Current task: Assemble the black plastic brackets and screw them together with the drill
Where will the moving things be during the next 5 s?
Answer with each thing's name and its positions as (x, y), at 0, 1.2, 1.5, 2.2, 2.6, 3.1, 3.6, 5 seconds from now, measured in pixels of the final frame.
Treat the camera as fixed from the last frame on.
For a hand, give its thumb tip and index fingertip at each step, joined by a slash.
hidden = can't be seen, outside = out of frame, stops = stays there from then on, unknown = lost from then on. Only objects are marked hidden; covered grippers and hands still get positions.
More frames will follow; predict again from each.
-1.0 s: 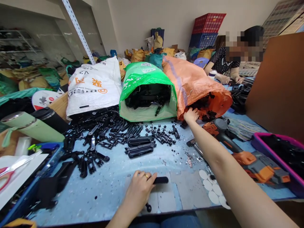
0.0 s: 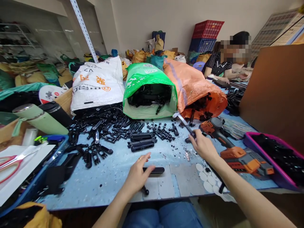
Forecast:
black plastic base plate: (153, 170) (147, 174) (146, 175) (159, 167) (159, 167) (159, 167) (161, 167) (172, 205)
black ball-end arm: (144, 189) hidden hidden (152, 180) (152, 180) (152, 180) (153, 180) hidden
black forked plastic bar: (189, 129) (179, 182) (176, 178) (181, 172) (182, 172) (182, 172) (182, 172) (183, 201)
left hand: (153, 164)/(151, 152) (169, 195)/(164, 170) (167, 184)/(162, 169) (151, 129)/(151, 128) (148, 133)/(149, 132) (143, 164)/(146, 161) (147, 167)/(152, 163) (164, 194)/(172, 202)
right hand: (189, 138)/(191, 135) (174, 188)/(178, 184) (172, 181)/(173, 177) (181, 174)/(181, 170) (172, 122)/(172, 121) (171, 128)/(171, 127) (175, 165)/(172, 164) (193, 188)/(178, 194)

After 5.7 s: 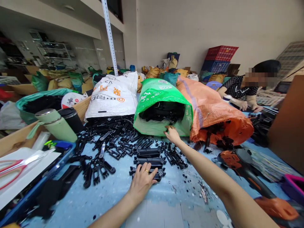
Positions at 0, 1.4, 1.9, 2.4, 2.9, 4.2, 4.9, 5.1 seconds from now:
black plastic base plate: hidden (178, 199) (172, 204) (173, 204) (179, 203) stops
black ball-end arm: hidden (113, 140) (153, 196) (164, 215) (169, 223) (168, 226) (167, 227) (166, 226)
left hand: (156, 179)/(158, 168) (119, 139)/(115, 137) (162, 202)/(160, 189) (172, 215)/(172, 207) (175, 227)/(177, 220) (162, 227)/(164, 220) (165, 226)/outside outside/(162, 212)
right hand: (165, 131)/(166, 127) (191, 214)/(188, 203) (170, 192)/(164, 180) (183, 204)/(180, 200) (183, 224)/(181, 211) (178, 223)/(178, 221) outside outside

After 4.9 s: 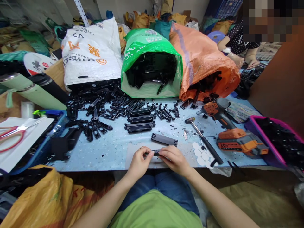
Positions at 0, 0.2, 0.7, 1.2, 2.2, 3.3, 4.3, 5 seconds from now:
black plastic base plate: (164, 140) (164, 140) (164, 140) (164, 140) (164, 140) (160, 136) (151, 145) (154, 148)
black ball-end arm: (154, 153) (154, 152) (153, 152) (154, 153) (163, 150) (151, 138) (145, 153) (150, 160)
left hand: (153, 152)/(153, 157) (152, 154)/(152, 146) (152, 154)/(153, 150) (152, 156)/(156, 150) (157, 155)/(162, 151) (151, 138)/(153, 130) (141, 143)/(135, 138) (148, 150)/(146, 141)
right hand: (162, 159)/(158, 154) (164, 156)/(160, 154) (159, 154)/(156, 154) (159, 153)/(156, 154) (163, 153)/(163, 149) (158, 142)/(156, 128) (176, 155)/(173, 154) (191, 98)/(198, 96)

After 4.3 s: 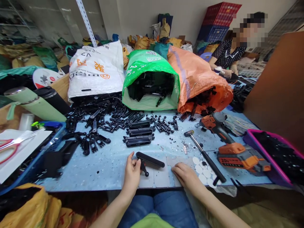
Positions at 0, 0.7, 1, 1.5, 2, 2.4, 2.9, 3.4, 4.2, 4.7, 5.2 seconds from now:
black plastic base plate: (150, 160) (153, 164) (154, 164) (148, 164) (148, 163) (146, 164) (146, 164) (146, 163) (153, 160) stops
black ball-end arm: (144, 168) (149, 177) (149, 177) hidden hidden hidden hidden hidden (148, 169) stops
black forked plastic bar: hidden hidden (184, 121) (172, 166) (173, 171) (172, 167) (170, 163) (171, 163) (176, 165) stops
left hand: (140, 158)/(134, 152) (147, 166)/(145, 156) (154, 153)/(151, 145) (162, 160)/(163, 154) (168, 176)/(165, 161) (168, 175)/(162, 162) (167, 169)/(160, 157) (170, 176)/(163, 160) (148, 115)/(149, 115) (135, 156)/(138, 158) (141, 160)/(143, 156)
right hand: (177, 172)/(173, 170) (190, 111)/(196, 109) (179, 124)/(178, 124) (174, 169)/(171, 164) (171, 175)/(175, 172) (172, 170)/(174, 166) (171, 164)/(174, 161) (173, 166)/(175, 162) (169, 117)/(166, 114) (168, 139)/(168, 137) (168, 159)/(169, 162)

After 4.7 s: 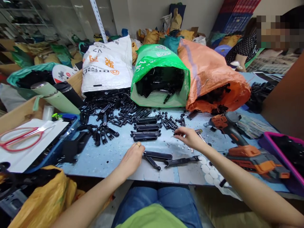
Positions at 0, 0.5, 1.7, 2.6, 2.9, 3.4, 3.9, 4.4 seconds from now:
black plastic base plate: (158, 155) (159, 156) (147, 154) (143, 139) stops
black plastic base plate: hidden hidden hidden hidden (165, 106) (173, 157) (162, 166) (168, 150)
black ball-end arm: hidden hidden hidden hidden hidden (127, 115) (141, 147) (147, 151)
left hand: (142, 150)/(145, 153) (147, 154)/(150, 151) (154, 162)/(154, 149) (123, 117)/(124, 113) (127, 114)/(128, 113) (127, 120)/(127, 115) (143, 147)/(144, 141) (147, 152)/(150, 144)
right hand: (175, 136)/(175, 134) (173, 156)/(175, 159) (165, 125)/(164, 122) (164, 91)/(168, 87) (171, 107)/(172, 106) (178, 167)/(176, 162) (164, 169)/(156, 156) (163, 150)/(164, 142)

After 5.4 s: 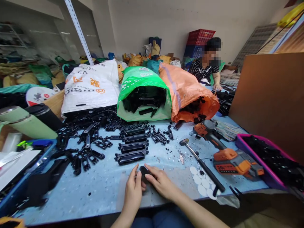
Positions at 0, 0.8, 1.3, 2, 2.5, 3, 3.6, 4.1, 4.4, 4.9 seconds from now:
black plastic base plate: (146, 175) (148, 178) (150, 179) (150, 178) (143, 176) (141, 179) (141, 179) (153, 171) stops
black ball-end arm: (142, 184) (140, 194) (142, 198) (140, 198) (139, 198) hidden hidden (147, 185) stops
black forked plastic bar: hidden (195, 135) (206, 146) (163, 178) (173, 183) (168, 187) (167, 178) (175, 178) stops
left hand: (140, 170)/(138, 164) (138, 182)/(130, 171) (141, 177)/(138, 164) (152, 168)/(148, 167) (151, 178)/(154, 171) (163, 197)/(156, 176) (160, 187)/(155, 174) (168, 130)/(169, 132) (158, 140)/(159, 137) (139, 169)/(141, 165)
right hand: (147, 175)/(144, 165) (193, 137)/(196, 136) (205, 151)/(206, 152) (164, 188)/(164, 175) (175, 188)/(176, 182) (166, 189)/(170, 184) (165, 183)/(169, 178) (180, 168)/(179, 164) (202, 146)/(201, 145) (171, 163)/(170, 162)

